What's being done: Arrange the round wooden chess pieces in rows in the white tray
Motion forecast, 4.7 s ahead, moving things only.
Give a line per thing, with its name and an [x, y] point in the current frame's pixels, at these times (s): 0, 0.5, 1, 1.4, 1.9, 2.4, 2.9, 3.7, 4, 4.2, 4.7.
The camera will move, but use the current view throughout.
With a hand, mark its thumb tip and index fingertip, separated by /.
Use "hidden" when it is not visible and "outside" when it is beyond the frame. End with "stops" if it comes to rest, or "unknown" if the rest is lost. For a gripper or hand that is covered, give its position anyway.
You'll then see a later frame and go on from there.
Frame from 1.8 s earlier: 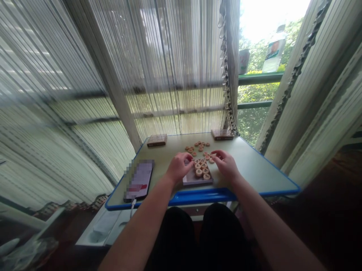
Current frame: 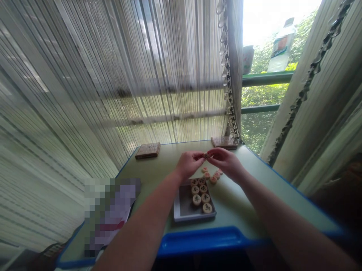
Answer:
round wooden chess piece: [205, 156] [199, 162] [194, 177] [190, 187] [193, 186] [189, 201] [190, 206] [191, 210] [193, 212] [194, 212] [198, 210]
left hand: [206, 160]/[209, 155] [201, 168]/[202, 161] [190, 183]/[191, 173] [191, 191]/[193, 180] [192, 192]/[192, 183] [188, 206]/[187, 199] [191, 213]/[187, 204] [186, 207]/[189, 208] [187, 209]/[191, 211] [189, 208]/[191, 208] [190, 208]/[194, 208]
right hand: [207, 159]/[208, 154] [202, 168]/[201, 162] [196, 180]/[195, 174] [192, 191]/[191, 182] [197, 192]/[197, 183] [206, 192]/[203, 187] [206, 192]/[202, 189] [206, 193]/[202, 191] stops

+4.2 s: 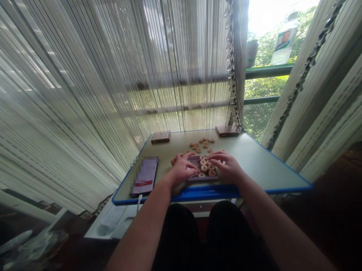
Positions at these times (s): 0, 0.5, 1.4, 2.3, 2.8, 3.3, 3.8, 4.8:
left hand: [198, 171]/[199, 173] [199, 172]/[201, 173] [201, 171]/[202, 173] [197, 164]/[199, 166] [197, 140]/[201, 137] [203, 140]/[207, 139] [205, 139]/[205, 133] [204, 136]/[208, 134]
right hand: [211, 160]/[208, 160] [211, 160]/[208, 161] [211, 160]/[208, 161] [211, 159]/[208, 153] [210, 140]/[206, 138] [209, 140]/[207, 141] [208, 138]/[207, 137] [208, 137]/[206, 135]

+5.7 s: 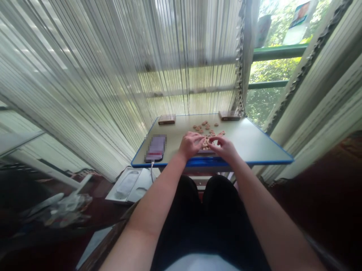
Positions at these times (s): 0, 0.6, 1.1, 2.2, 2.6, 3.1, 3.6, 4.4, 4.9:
left hand: [205, 141]/[206, 138] [202, 145]/[206, 142] [202, 146]/[205, 145] [200, 146]/[202, 148] [201, 148]/[203, 150] [201, 146]/[202, 148] [202, 146]/[202, 147] [195, 118]/[197, 116] [194, 126]/[196, 125]
right hand: [209, 144]/[209, 141] [206, 148]/[207, 145] [205, 148]/[206, 146] [209, 145]/[207, 144] [212, 143]/[209, 143] [213, 143]/[210, 142] [213, 143]/[210, 142] [212, 118]/[209, 117] [213, 124]/[213, 123]

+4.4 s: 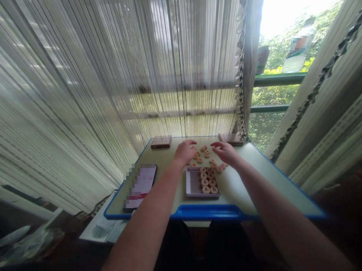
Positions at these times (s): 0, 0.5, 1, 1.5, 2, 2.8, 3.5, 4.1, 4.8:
left hand: [193, 147]/[196, 144] [193, 154]/[195, 152] [192, 154]/[194, 153] [190, 155]/[192, 154] [192, 153]/[195, 153] [196, 152]/[197, 152] [194, 154]/[195, 155] [193, 151]/[193, 152] [190, 163]/[191, 159]
right hand: [214, 148]/[210, 146] [215, 152]/[215, 149] [213, 154]/[215, 152] [218, 155]/[217, 153] [221, 163]/[216, 158] [217, 161]/[215, 157] [217, 159]/[216, 158] [216, 152]/[214, 151] [217, 154]/[216, 154]

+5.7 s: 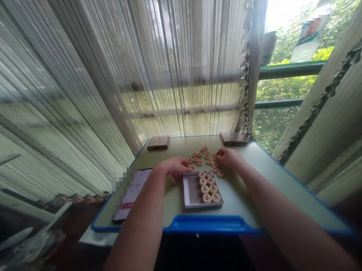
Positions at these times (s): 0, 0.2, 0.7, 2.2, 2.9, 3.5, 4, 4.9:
left hand: [195, 173]/[190, 173] [193, 175]/[192, 174] [193, 160]/[189, 166] [193, 162]/[193, 159] [198, 163]/[201, 162] [191, 154]/[194, 154] [194, 156]/[195, 156] [186, 152]/[188, 151]
right hand: [216, 158]/[217, 157] [217, 157]/[216, 156] [216, 155]/[213, 153] [208, 161]/[206, 161] [221, 174]/[218, 172] [220, 171]/[215, 171] [215, 164]/[211, 164] [203, 152]/[199, 152]

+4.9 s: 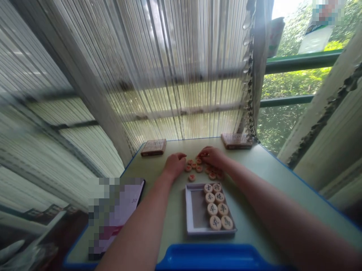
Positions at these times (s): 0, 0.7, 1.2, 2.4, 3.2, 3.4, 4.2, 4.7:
round wooden chess piece: [201, 157] [198, 154] [190, 157] [192, 197] [191, 197] [191, 197] stops
left hand: [184, 159]/[187, 157] [190, 154]/[191, 155] [191, 160]/[194, 159] [194, 176]/[186, 184] [195, 179]/[187, 191] stops
right hand: [204, 158]/[199, 158] [199, 156]/[196, 153] [192, 158]/[190, 156] [194, 204]/[193, 201] [193, 197]/[195, 196] [193, 196]/[193, 194] [191, 197]/[197, 196] [194, 198]/[196, 197]

